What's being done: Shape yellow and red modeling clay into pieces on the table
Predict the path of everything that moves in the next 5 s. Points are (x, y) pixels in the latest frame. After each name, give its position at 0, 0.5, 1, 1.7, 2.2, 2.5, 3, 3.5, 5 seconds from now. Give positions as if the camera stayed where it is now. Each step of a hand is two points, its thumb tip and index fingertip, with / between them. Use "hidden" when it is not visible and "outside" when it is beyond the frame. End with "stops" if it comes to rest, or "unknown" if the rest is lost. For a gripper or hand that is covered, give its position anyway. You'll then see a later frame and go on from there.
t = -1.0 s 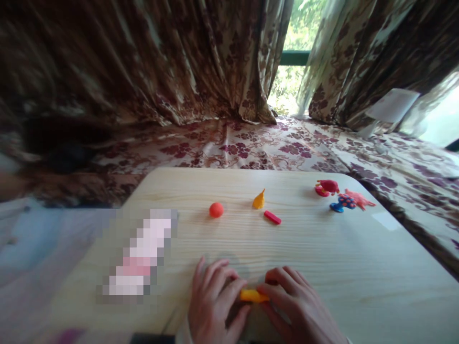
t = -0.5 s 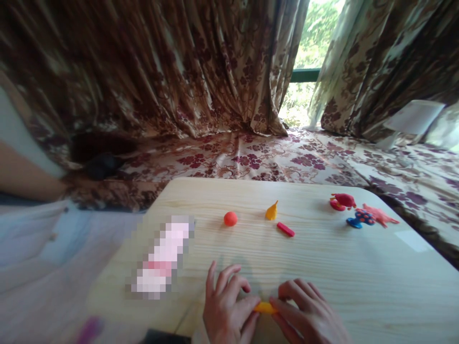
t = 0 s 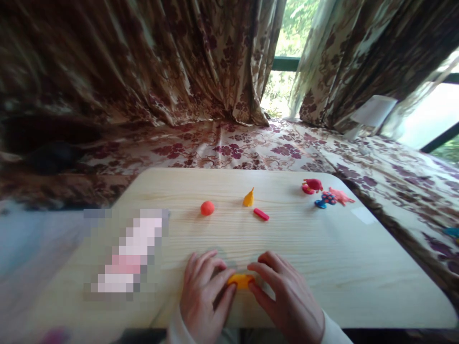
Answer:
left hand: (229, 282)/(237, 272) (227, 280)/(234, 271) (229, 280)/(236, 272) (227, 280)/(234, 269) (235, 275)/(242, 268) (237, 287)/(250, 280) (235, 285)/(242, 270) (232, 283)/(237, 274) (243, 287)/(246, 288)
right hand: (255, 282)/(247, 275) (246, 281)/(240, 276) (247, 282)/(235, 272) (255, 281)/(243, 268) (252, 278)/(243, 273) (254, 281)/(249, 280) (256, 278)/(249, 277) (254, 297)/(241, 272) (252, 289)/(252, 295)

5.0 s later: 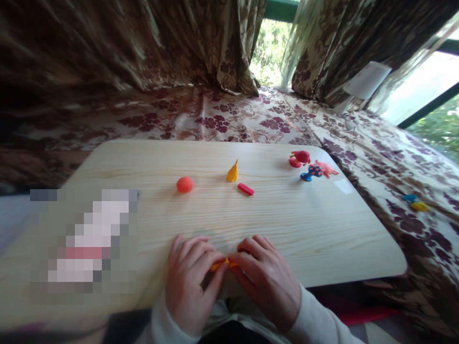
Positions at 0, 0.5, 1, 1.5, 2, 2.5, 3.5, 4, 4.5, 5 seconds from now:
yellow clay strip: (224, 263) (226, 262) (223, 263) (223, 261) (221, 250) (222, 253) (229, 253) stops
left hand: (222, 263)/(226, 263) (220, 259)/(223, 260) (212, 263)/(221, 261) (210, 263)/(214, 259) (206, 256)/(212, 245) (212, 268)/(215, 260) (208, 254)/(219, 246) (211, 256)/(226, 243) (215, 260)/(231, 248) (215, 251)/(224, 244)
right hand: (232, 263)/(232, 269) (231, 263)/(231, 268) (228, 261)/(230, 268) (230, 264)/(225, 258) (233, 252)/(228, 254) (239, 260)/(230, 249) (241, 262)/(234, 256) (239, 257)/(234, 257) (238, 257)/(234, 256) (238, 256)/(234, 259)

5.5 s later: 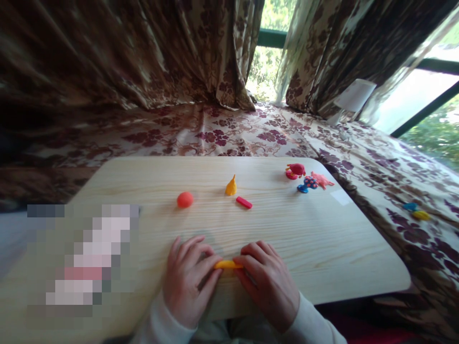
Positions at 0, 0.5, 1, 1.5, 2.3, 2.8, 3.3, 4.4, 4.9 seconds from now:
yellow clay strip: (228, 265) (228, 262) (224, 259) (222, 260) (225, 260) (225, 261) (224, 254) (223, 251) (222, 262)
left hand: (215, 266)/(223, 263) (208, 264)/(219, 257) (209, 265)/(217, 256) stops
right hand: (237, 269)/(234, 271) (236, 269)/(229, 259) (228, 264)/(223, 260) (225, 267)/(221, 262) (228, 266)/(221, 257) (236, 264)/(228, 260) (234, 260)/(224, 255) (234, 258)/(226, 249) (233, 266)/(223, 253)

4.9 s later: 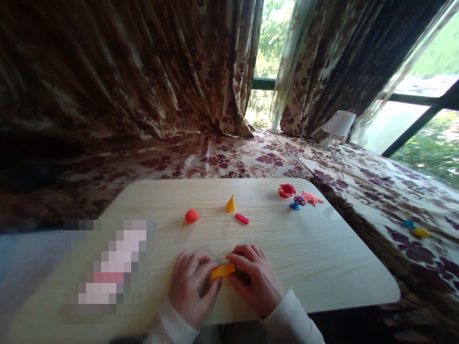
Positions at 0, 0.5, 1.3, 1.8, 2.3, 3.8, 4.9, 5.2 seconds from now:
left hand: (214, 275)/(218, 266) (213, 276)/(218, 267) (203, 274)/(211, 265) (198, 274)/(206, 258) (203, 274)/(209, 258) (215, 265)/(221, 258) (214, 266)/(217, 266) (215, 267)/(218, 271)
right hand: (232, 274)/(224, 261) (227, 273)/(219, 265) (221, 277)/(217, 274) (218, 279)/(214, 275) (229, 279)/(223, 262) (227, 265)/(221, 264) (223, 267)/(221, 270) (233, 275)/(220, 247)

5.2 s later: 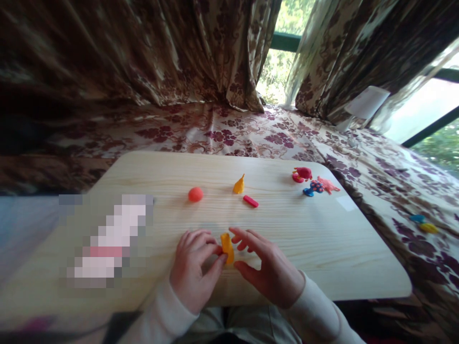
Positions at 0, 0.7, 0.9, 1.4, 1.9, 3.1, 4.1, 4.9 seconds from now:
yellow clay strip: (227, 249) (229, 256) (230, 260) (229, 260) (230, 260) (227, 258) stops
left hand: (221, 252)/(224, 256) (224, 268)/(223, 260) (216, 263)/(225, 254) (216, 262)/(225, 256) (219, 261)/(227, 258) (216, 263)/(223, 249) (213, 260)/(219, 254) (212, 261)/(219, 254)
right hand: (240, 261)/(227, 232) (244, 262)/(231, 249) (241, 263)/(229, 257) (241, 263)/(231, 261) (240, 264)/(232, 262) (240, 263)/(227, 255) (234, 277)/(220, 259) (239, 272)/(224, 252)

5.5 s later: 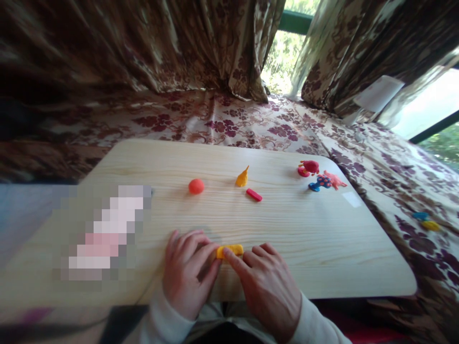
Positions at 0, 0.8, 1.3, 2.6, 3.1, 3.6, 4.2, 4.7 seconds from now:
left hand: (215, 255)/(220, 249) (214, 256)/(220, 247) (214, 256)/(220, 249) (225, 253)/(230, 251) (225, 255)/(231, 252) (223, 253)/(230, 252) (218, 255)/(223, 254) (223, 250)/(227, 249)
right hand: (233, 271)/(220, 251) (229, 272)/(216, 253) (245, 269)/(229, 247) (238, 256)/(238, 261) (239, 257)/(237, 263) (238, 258)/(234, 264) (242, 260)/(234, 259) (234, 256)/(230, 254)

